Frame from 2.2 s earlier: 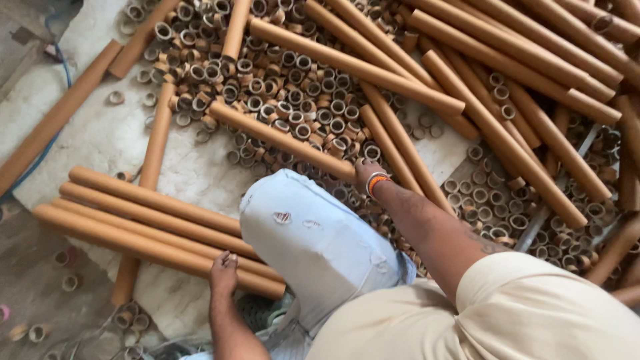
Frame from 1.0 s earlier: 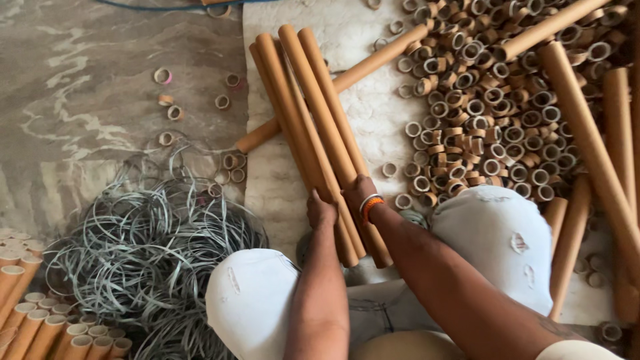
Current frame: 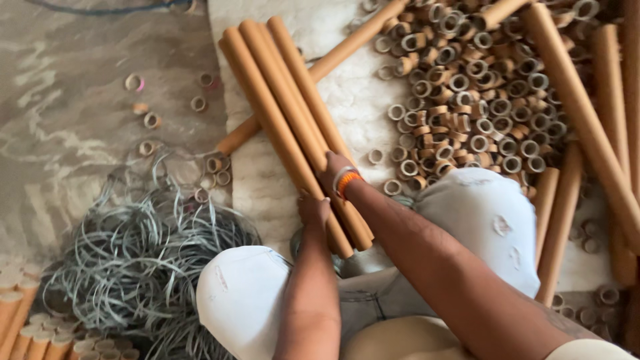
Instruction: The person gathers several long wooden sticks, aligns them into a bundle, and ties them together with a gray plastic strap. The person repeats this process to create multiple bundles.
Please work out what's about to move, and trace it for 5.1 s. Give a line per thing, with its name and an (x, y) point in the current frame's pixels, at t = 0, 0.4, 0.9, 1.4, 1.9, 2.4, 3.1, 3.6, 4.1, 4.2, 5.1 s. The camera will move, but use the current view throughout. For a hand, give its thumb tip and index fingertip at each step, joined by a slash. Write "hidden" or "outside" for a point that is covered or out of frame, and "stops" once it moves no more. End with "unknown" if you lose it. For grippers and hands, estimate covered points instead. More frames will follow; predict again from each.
bundle of brown cardboard tubes: (297, 138) (302, 126) (300, 127) (305, 132) (310, 133) (300, 144) (290, 159) (294, 151) (290, 146) stops
brown cardboard tube: (542, 220) (542, 220) (521, 241) (517, 246) (501, 270) (449, 104) (307, 123) (326, 146) (317, 138) (319, 137) (314, 135)
left hand: (329, 197)/(301, 189) (332, 194)/(314, 182) (334, 211)/(324, 199) (338, 214)/(331, 202) (342, 211)/(334, 199) (345, 203)/(337, 191) (347, 204)/(345, 198) (319, 204)/(295, 197) stops
right hand: (320, 170)/(327, 158) (421, 136)/(427, 111) (508, 275)/(524, 272) (499, 276)/(531, 277) (477, 299)/(492, 300) (477, 194)/(475, 193) (319, 164)/(330, 141) (318, 161)/(328, 147) (324, 171)/(334, 152) (323, 177)/(341, 158) (322, 186)/(335, 171)

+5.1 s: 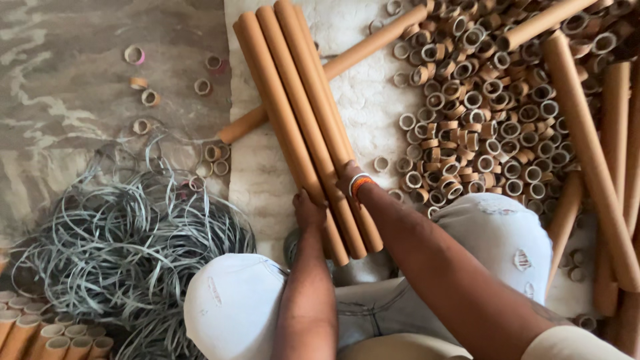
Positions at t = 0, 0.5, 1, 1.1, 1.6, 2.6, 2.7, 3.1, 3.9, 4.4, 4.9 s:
bundle of brown cardboard tubes: (306, 135) (313, 142) (317, 160) (320, 159) (312, 121) (320, 132) (320, 133) (300, 146) (284, 146) (282, 132) (292, 135)
brown cardboard tube: hidden hidden hidden hidden (623, 228) (610, 131) (639, 125) (436, 95) (283, 147) (281, 134) hidden
left hand: (326, 199)/(302, 187) (322, 200)/(300, 181) (330, 196)/(306, 174) (333, 196)/(309, 174) (339, 199)/(316, 172) (354, 196)/(342, 180) (352, 195)/(339, 181) (304, 168)/(301, 166) (308, 169)/(300, 165) (308, 173)/(288, 169) (301, 173)/(288, 167)
right hand: (335, 182)/(349, 168) (314, 167)/(326, 141) (341, 166)/(350, 142) (344, 169)/(351, 151) (440, 182)/(447, 160) (499, 210)/(509, 197) (518, 169)/(526, 153) (399, 97)/(419, 78) (301, 191)/(308, 172) (314, 185)/(312, 165) (297, 155)/(305, 135)

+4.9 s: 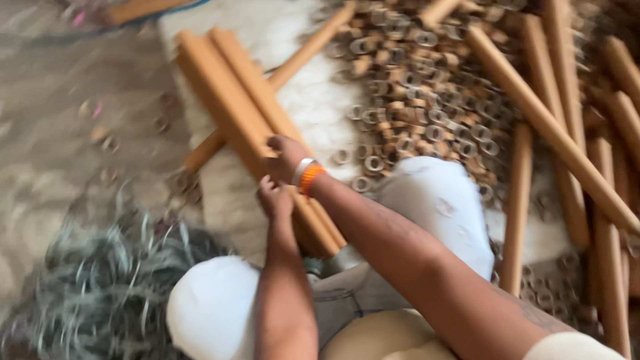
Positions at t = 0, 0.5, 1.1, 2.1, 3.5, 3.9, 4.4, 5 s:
bundle of brown cardboard tubes: (262, 145) (265, 135) (271, 139) (268, 165) (254, 147) (253, 150) (256, 162) (255, 161)
brown cardboard tube: (516, 208) (516, 208) (465, 228) (282, 90) (262, 138) (259, 145) hidden hidden
left hand: (283, 179)/(269, 176) (297, 191)/(289, 183) (307, 196)/(299, 189) (335, 188)/(323, 175) (290, 193)/(270, 188) (287, 190)/(267, 184) (301, 197)/(296, 190) (301, 201)/(296, 193)
right hand: (266, 160)/(271, 141) (467, 158)/(475, 144) (454, 247)/(464, 241) (284, 144)/(299, 115) (293, 167)/(298, 158) (282, 186)/(291, 168) (289, 141)/(294, 118) (303, 148)/(309, 127)

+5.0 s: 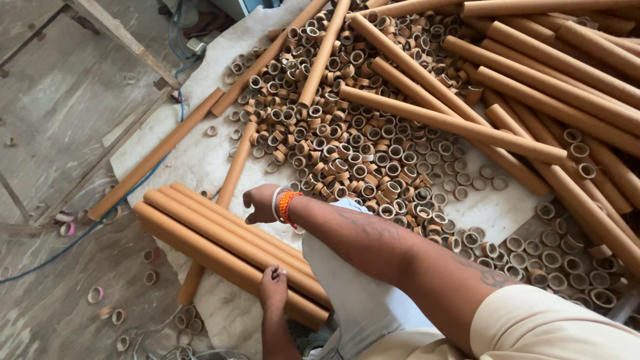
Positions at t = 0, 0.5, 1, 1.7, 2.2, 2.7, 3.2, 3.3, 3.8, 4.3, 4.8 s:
bundle of brown cardboard tubes: (232, 255) (226, 247) (218, 240) (238, 245) (238, 253) (231, 251) (226, 254) (220, 259) (226, 263) stops
brown cardboard tube: (453, 124) (453, 124) (415, 166) (347, 99) (237, 204) (240, 232) (240, 231) (235, 236) hidden hidden hidden
left hand: (284, 270)/(279, 266) (288, 271)/(283, 267) (290, 271)/(286, 266) (291, 259)/(287, 255) (257, 265)/(261, 264) (255, 262)/(255, 263) (237, 254)/(233, 251) (239, 254)/(239, 241) (312, 340)/(314, 327) outside outside
right hand: (250, 224)/(250, 206) (248, 207)/(247, 189) (410, 198)/(425, 185) (331, 135)/(338, 120) (245, 256)/(254, 240) (276, 270)/(279, 259) (274, 268)/(272, 255) (265, 268)/(267, 253) (259, 273)/(261, 258) (265, 274)/(269, 264) (263, 279)/(266, 267)

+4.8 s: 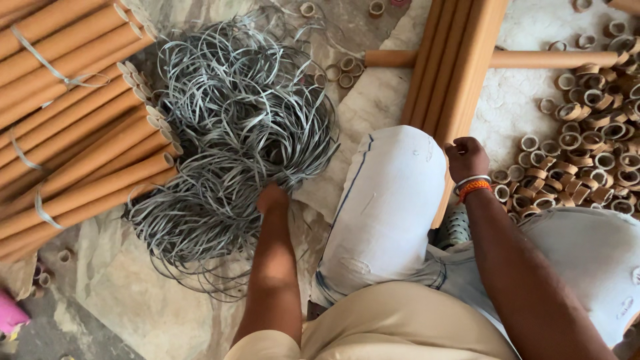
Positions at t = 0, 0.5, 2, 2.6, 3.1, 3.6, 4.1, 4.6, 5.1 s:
gray plastic strap: hidden hidden (221, 131) outside outside outside (516, 122) (488, 113) (480, 90)
left hand: (278, 190)/(273, 186) (269, 179)/(266, 180) (222, 134)/(212, 138) outside outside (379, 55)/(377, 33) (502, 105)/(503, 114) (479, 95)/(483, 99) (444, 69)/(443, 74)
right hand: (447, 146)/(457, 144) (446, 148)/(454, 145) (433, 122)/(434, 116) (480, 180)/(484, 149) outside (621, 154)/(628, 153) (534, 138)/(537, 136) (501, 122)/(490, 127) (521, 101)/(518, 99)

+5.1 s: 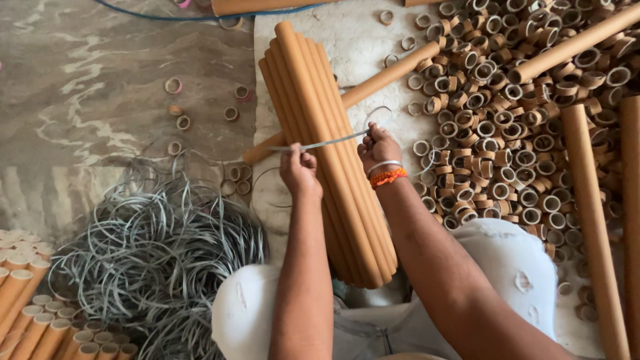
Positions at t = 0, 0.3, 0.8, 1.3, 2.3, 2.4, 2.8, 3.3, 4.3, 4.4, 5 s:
bundle of brown cardboard tubes: (326, 158) (326, 158) (324, 163) (331, 170) (324, 132) (320, 129) (350, 168) (334, 209) (307, 174) (311, 171) (301, 141)
gray plastic strap: (335, 141) (331, 154) (330, 176) (338, 188) (326, 239) (326, 239) hidden hidden hidden hidden (330, 227)
left hand: (291, 147)/(295, 151) (281, 167)/(284, 167) (294, 178)/(303, 176) (306, 177)/(321, 175) (280, 155)/(294, 146) (278, 154)/(291, 145) (276, 163)/(289, 154) (272, 148)/(282, 139) (264, 120)/(271, 114) (262, 126)/(268, 121) (333, 242)/(302, 242)
right hand: (376, 126)/(372, 126) (379, 130)/(379, 133) (366, 151)/(361, 158) (360, 160)/(349, 166) (357, 138)/(350, 116) (360, 139)/(354, 117) (369, 132)/(368, 105) (365, 157)/(361, 132) (340, 126)/(337, 101) (349, 116)/(349, 89) (362, 188)/(377, 129)

